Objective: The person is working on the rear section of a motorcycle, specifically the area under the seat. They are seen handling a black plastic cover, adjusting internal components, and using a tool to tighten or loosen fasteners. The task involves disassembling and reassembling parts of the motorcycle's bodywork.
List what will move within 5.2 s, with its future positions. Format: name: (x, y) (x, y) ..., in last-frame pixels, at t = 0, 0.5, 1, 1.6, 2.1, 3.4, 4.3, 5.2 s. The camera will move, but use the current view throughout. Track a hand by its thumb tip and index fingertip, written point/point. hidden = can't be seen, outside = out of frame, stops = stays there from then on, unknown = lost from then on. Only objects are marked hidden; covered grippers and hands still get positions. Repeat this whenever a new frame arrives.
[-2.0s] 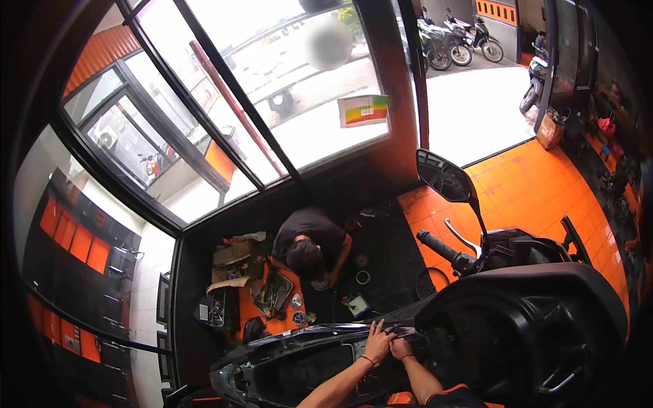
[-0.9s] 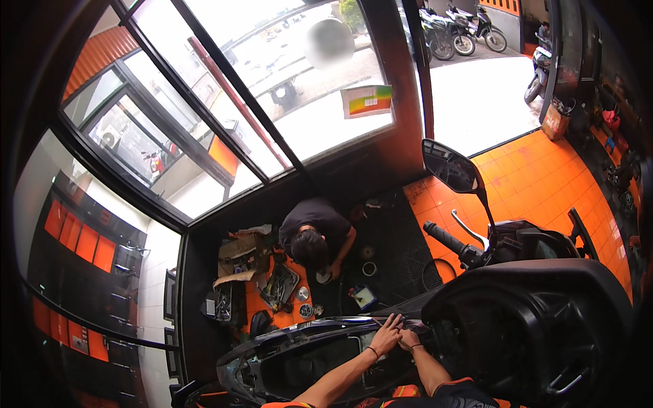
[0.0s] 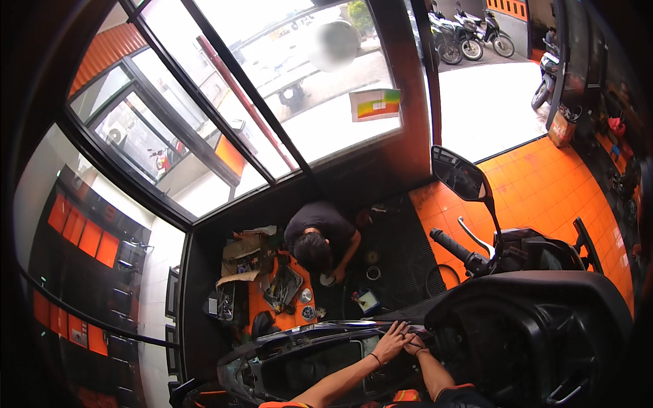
left hand: (400, 344)/(412, 333) (404, 335)/(387, 335) (405, 338)/(414, 326) (408, 335)/(401, 340) (405, 341)/(407, 321) (398, 343)/(404, 331) (413, 351)/(417, 336) (415, 348)/(415, 335)

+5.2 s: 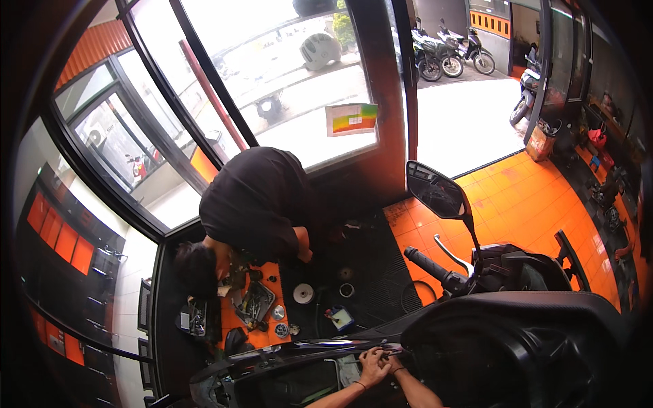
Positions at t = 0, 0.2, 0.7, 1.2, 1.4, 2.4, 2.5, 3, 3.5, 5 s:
long metal screwdriver: hidden hidden (384, 346) (394, 355) (391, 354) (375, 348) (377, 348) (387, 348) hidden hidden
left hand: (392, 367)/(391, 354) (391, 376)/(393, 370) (375, 361)/(377, 350) (394, 371)/(393, 356) (386, 380)/(390, 372) (380, 381)/(386, 374) (382, 378)/(390, 371) (371, 357)/(391, 348) (380, 371)/(382, 360) (383, 370)/(386, 357)

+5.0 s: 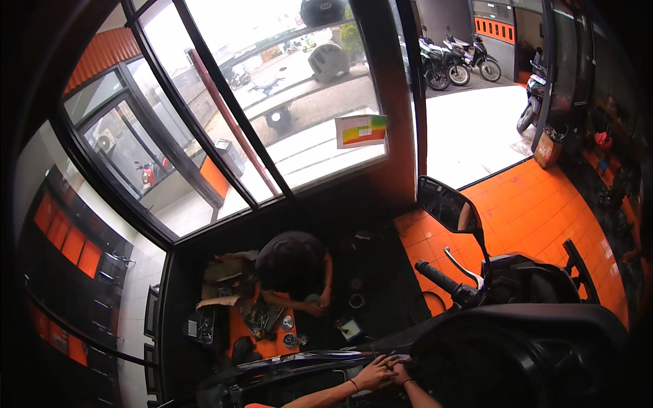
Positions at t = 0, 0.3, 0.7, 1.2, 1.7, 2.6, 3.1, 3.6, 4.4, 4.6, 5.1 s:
long metal screwdriver: hidden (392, 358) (393, 360) (396, 362) (398, 364) (387, 359) (392, 367) (397, 375) (408, 370) (424, 384) (416, 387)
left hand: (392, 380)/(395, 368) (383, 374)/(385, 357) (406, 380)/(396, 357) (395, 385)/(399, 377) (385, 368)/(402, 358) (380, 375)/(384, 359) (401, 381)/(400, 358) (397, 380)/(397, 367) (364, 401)/(362, 391) outside outside
right hand: (384, 372)/(385, 366) (381, 371)/(383, 367) (381, 372)/(384, 365) (384, 371)/(387, 364) (384, 369)/(385, 363) (381, 370)/(381, 365) (389, 368)/(390, 362) (381, 368)/(382, 364) (397, 370)/(398, 368) (414, 383)/(415, 381) (409, 391)/(412, 389)

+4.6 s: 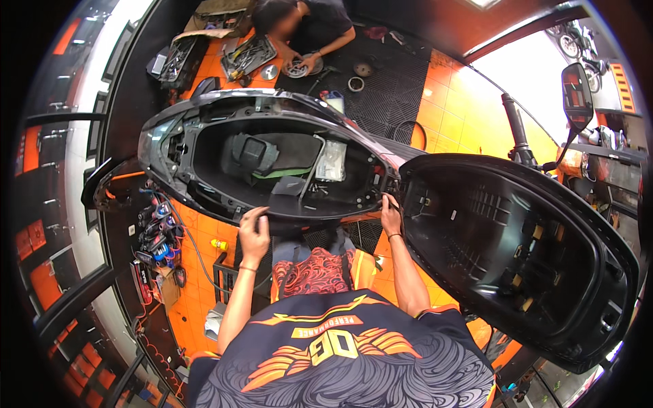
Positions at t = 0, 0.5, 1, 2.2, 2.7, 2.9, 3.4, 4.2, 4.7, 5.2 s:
long metal screwdriver: (392, 204) (379, 202) hidden hidden hidden hidden hidden (367, 228) (366, 222) (363, 199)
left hand: (263, 217)/(265, 209) (259, 291)/(259, 289) (262, 250)/(264, 249) (298, 212)/(293, 210) (295, 210)/(289, 209) (298, 211)/(292, 210) (398, 208)/(384, 198) (376, 224)/(360, 216) (376, 218)/(360, 213) (306, 208)/(301, 205)
right hand: (385, 197)/(383, 195) (372, 202)/(373, 201) (351, 196)/(345, 191) (331, 227)/(327, 224) (332, 240)/(328, 237) (330, 240)/(326, 237) (343, 219)/(340, 212) (366, 224)/(365, 212) (365, 220)/(366, 209) (360, 201)/(360, 197)

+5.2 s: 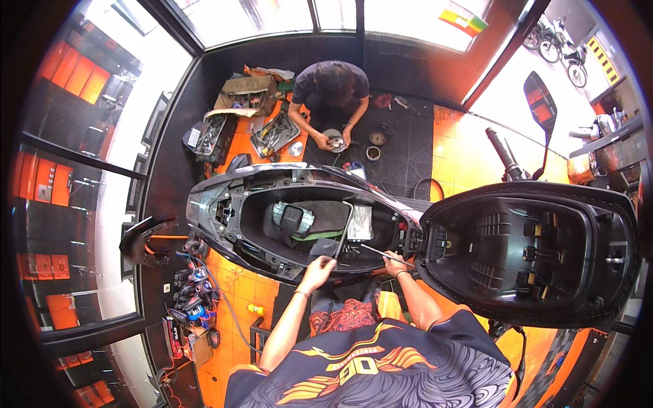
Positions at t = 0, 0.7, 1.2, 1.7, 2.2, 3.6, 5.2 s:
long metal screwdriver: (386, 255) (380, 250) (319, 277) (233, 310) (209, 357) (171, 219) (228, 176)
left hand: (335, 261)/(331, 260) (324, 268)/(316, 258) (300, 276)/(298, 274) (212, 322)/(221, 326) (213, 355)/(205, 357) (169, 223)/(172, 230) (226, 173)/(225, 176)
right hand: (384, 257)/(384, 254) (378, 249)/(377, 246) (321, 280)/(314, 273) (242, 309)/(242, 301) (213, 330)/(214, 322) (218, 198)/(229, 193) (232, 201)/(246, 210)

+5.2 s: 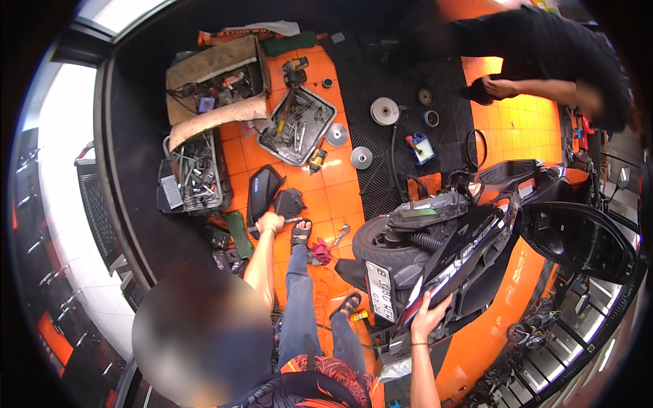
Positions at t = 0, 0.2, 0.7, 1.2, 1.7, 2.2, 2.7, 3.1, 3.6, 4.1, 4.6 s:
long metal screwdriver: (284, 221) (291, 155) (287, 127) hidden hidden hidden hidden hidden hidden hidden hidden
left hand: (281, 219)/(275, 221) (285, 174)/(281, 168) (291, 143)/(285, 134) (294, 219)/(288, 210) (278, 212)/(275, 206) (380, 254)/(375, 238) (399, 288)/(395, 272) (399, 279)/(386, 275) (406, 354)/(400, 344) (238, 377)/(227, 378) (250, 379)/(247, 375)
right hand: (429, 294)/(451, 293) (431, 306)/(454, 305) (432, 314)/(455, 313) (420, 305)/(445, 305) (416, 284)/(442, 286) (411, 285)/(436, 277) (410, 345)/(428, 337) (415, 351)/(422, 347) (441, 324)/(447, 315) (430, 315)/(440, 304) (439, 304)/(442, 299)

